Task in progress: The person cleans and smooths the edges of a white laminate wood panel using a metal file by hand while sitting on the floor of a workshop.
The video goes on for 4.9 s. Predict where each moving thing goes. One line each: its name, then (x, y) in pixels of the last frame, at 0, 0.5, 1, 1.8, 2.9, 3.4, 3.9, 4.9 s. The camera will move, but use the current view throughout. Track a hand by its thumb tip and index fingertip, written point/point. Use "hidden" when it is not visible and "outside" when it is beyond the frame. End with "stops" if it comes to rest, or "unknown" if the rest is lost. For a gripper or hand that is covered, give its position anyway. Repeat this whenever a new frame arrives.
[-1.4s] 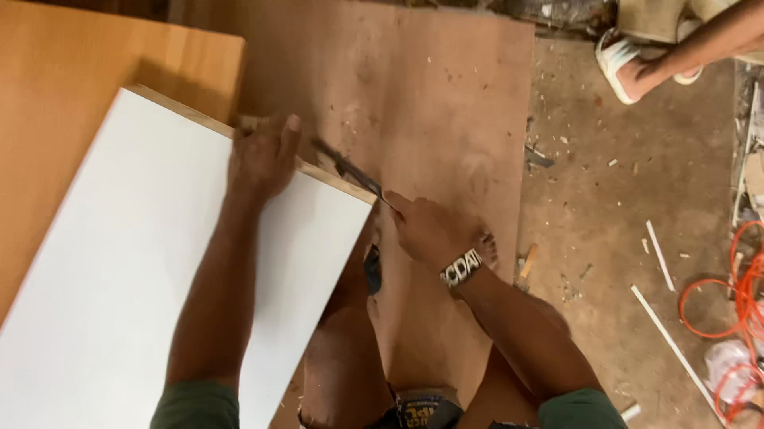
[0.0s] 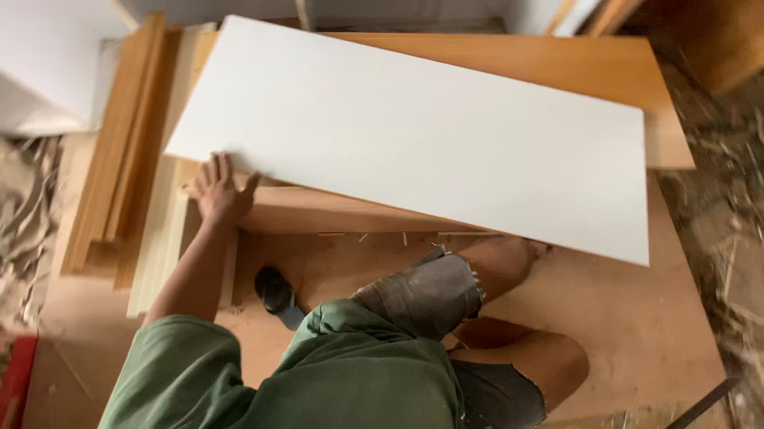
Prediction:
white laminate wood panel: (424, 137) (430, 135) (430, 135) (430, 135) (419, 160) (421, 156) (412, 156) (412, 156)
metal file with yellow and black handle: hidden hidden (494, 212) (129, 229) (145, 237) stops
left hand: (264, 175)/(222, 152) (259, 171)/(223, 152) (324, 190)/(317, 179) (147, 245)/(143, 254) (238, 183)/(246, 200) (246, 209)/(259, 217) (234, 222)/(263, 218) (251, 235)/(274, 224)

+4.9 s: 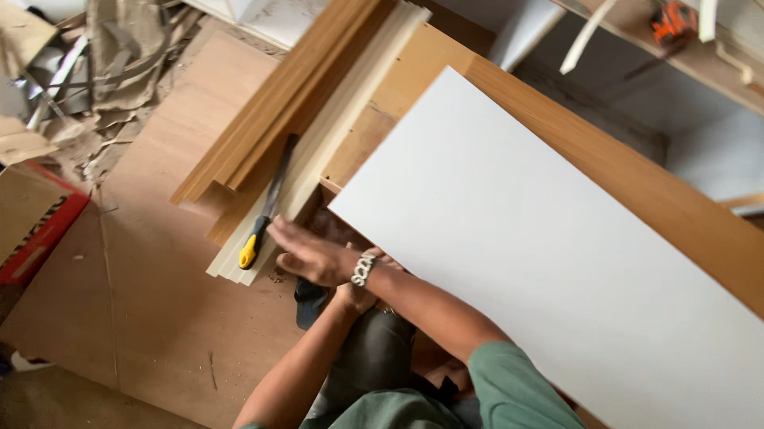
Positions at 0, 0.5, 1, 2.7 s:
left hand: (356, 251)/(383, 254) (343, 250)/(389, 251) (350, 248)/(391, 253) (346, 261)/(360, 264)
right hand: (282, 263)/(268, 229) (595, 202)/(597, 200) (564, 225)/(594, 218) outside

